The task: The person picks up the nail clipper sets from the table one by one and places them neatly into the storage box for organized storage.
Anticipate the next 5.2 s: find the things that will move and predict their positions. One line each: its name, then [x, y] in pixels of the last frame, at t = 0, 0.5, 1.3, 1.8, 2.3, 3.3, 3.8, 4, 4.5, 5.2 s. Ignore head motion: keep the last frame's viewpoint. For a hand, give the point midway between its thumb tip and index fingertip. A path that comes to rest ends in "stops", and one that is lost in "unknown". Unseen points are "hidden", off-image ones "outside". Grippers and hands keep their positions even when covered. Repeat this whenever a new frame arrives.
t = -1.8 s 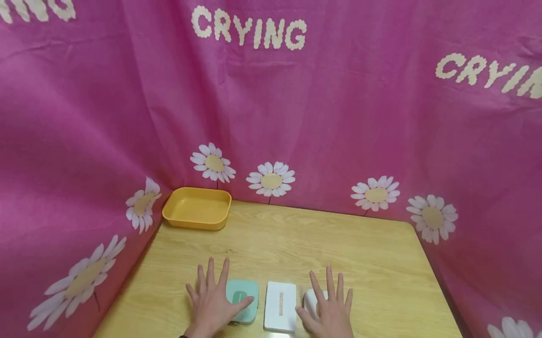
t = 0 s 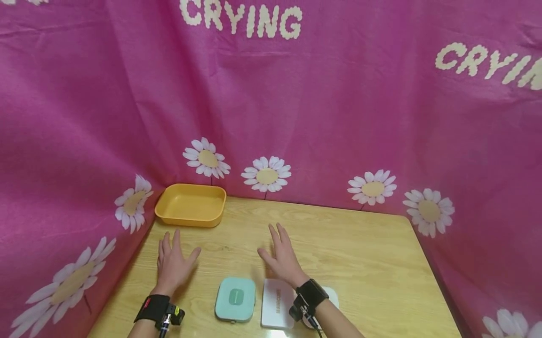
yellow plastic storage box: [191, 205] [191, 205] [191, 205] [191, 205] [191, 205] [195, 203] [198, 210] [199, 210] [209, 214] [223, 216]
left hand: [195, 235] [185, 222] [180, 216] [175, 212] [169, 209] [171, 210] [173, 211] [176, 212] [185, 216] [197, 217]

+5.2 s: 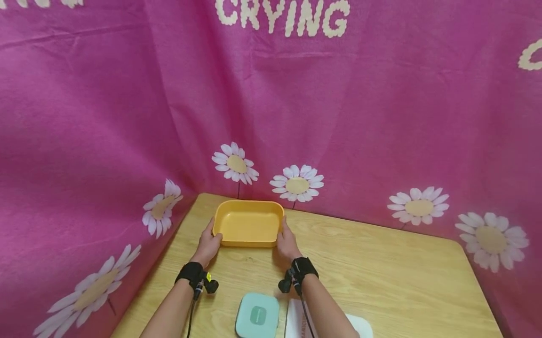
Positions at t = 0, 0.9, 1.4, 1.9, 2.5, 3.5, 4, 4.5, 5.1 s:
yellow plastic storage box: [248, 223] [265, 226] [271, 225] [277, 226] [285, 228] [295, 232] [297, 233] [303, 237] [306, 241]
left hand: [222, 223] [239, 224] [245, 223] unknown

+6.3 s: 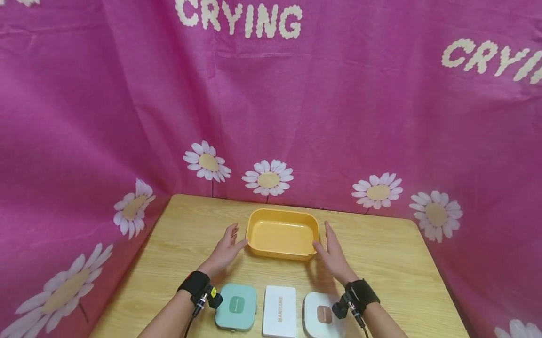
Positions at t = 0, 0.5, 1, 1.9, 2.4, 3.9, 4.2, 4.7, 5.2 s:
mint green square manicure case: [236, 307] [236, 307] [236, 307] [236, 307] [236, 307] [249, 303] [255, 299] [275, 294] [283, 290]
left hand: [246, 228] [245, 248] [244, 286] [241, 301] [243, 297] [254, 294] [258, 290] [254, 248] [250, 232]
right hand: [321, 228] [286, 250] [259, 281] [240, 307] [242, 302] [253, 297] [259, 294] [278, 287] [285, 285]

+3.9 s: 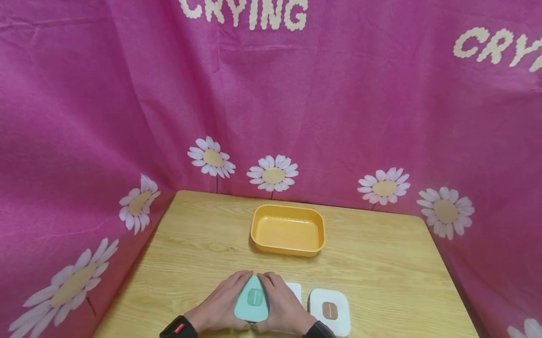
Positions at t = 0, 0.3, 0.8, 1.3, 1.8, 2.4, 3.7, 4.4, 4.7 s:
mint green square manicure case: [254, 299] [260, 295] [280, 290] [288, 286] [294, 285] [304, 277] [313, 251] [310, 235] [309, 235]
left hand: [259, 290] [263, 286] [258, 245] [255, 228] [260, 223] [260, 226] stops
right hand: [258, 293] [264, 290] [283, 284] [290, 281] [296, 280] [306, 273] [315, 248] [313, 235] [312, 233]

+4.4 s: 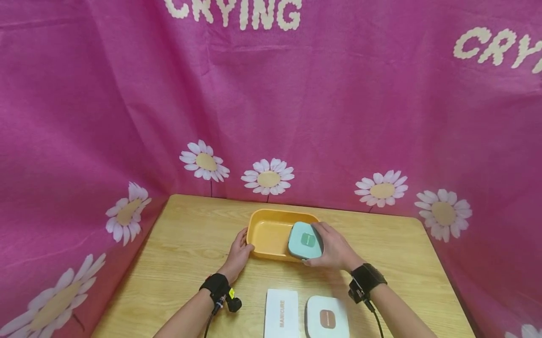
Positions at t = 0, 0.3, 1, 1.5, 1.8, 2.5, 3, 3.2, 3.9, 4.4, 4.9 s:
left hand: [255, 234] [255, 233] [256, 233] [256, 235] [257, 236] [257, 236] [257, 237] [257, 237] [256, 242] [257, 258] [269, 285]
right hand: [309, 240] [309, 238] [305, 236] [306, 241] [306, 242] [306, 241] [305, 241] [304, 239] [301, 235] [295, 266] [294, 293]

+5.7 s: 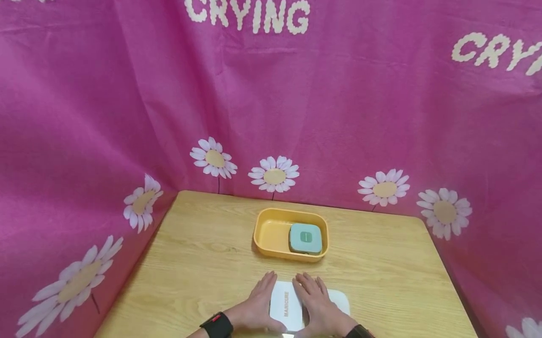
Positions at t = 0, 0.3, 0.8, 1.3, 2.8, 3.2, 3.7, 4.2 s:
white rectangular manicure case: [286, 306] [285, 305] [285, 307] [284, 306] [284, 292] [287, 284] [287, 273] [288, 264]
left hand: [284, 293] [285, 293] [287, 296] [287, 297] [287, 285] [288, 278] [288, 267] [277, 240]
right hand: [294, 300] [288, 298] [286, 298] [286, 298] [284, 288] [289, 279] [291, 269] [292, 259]

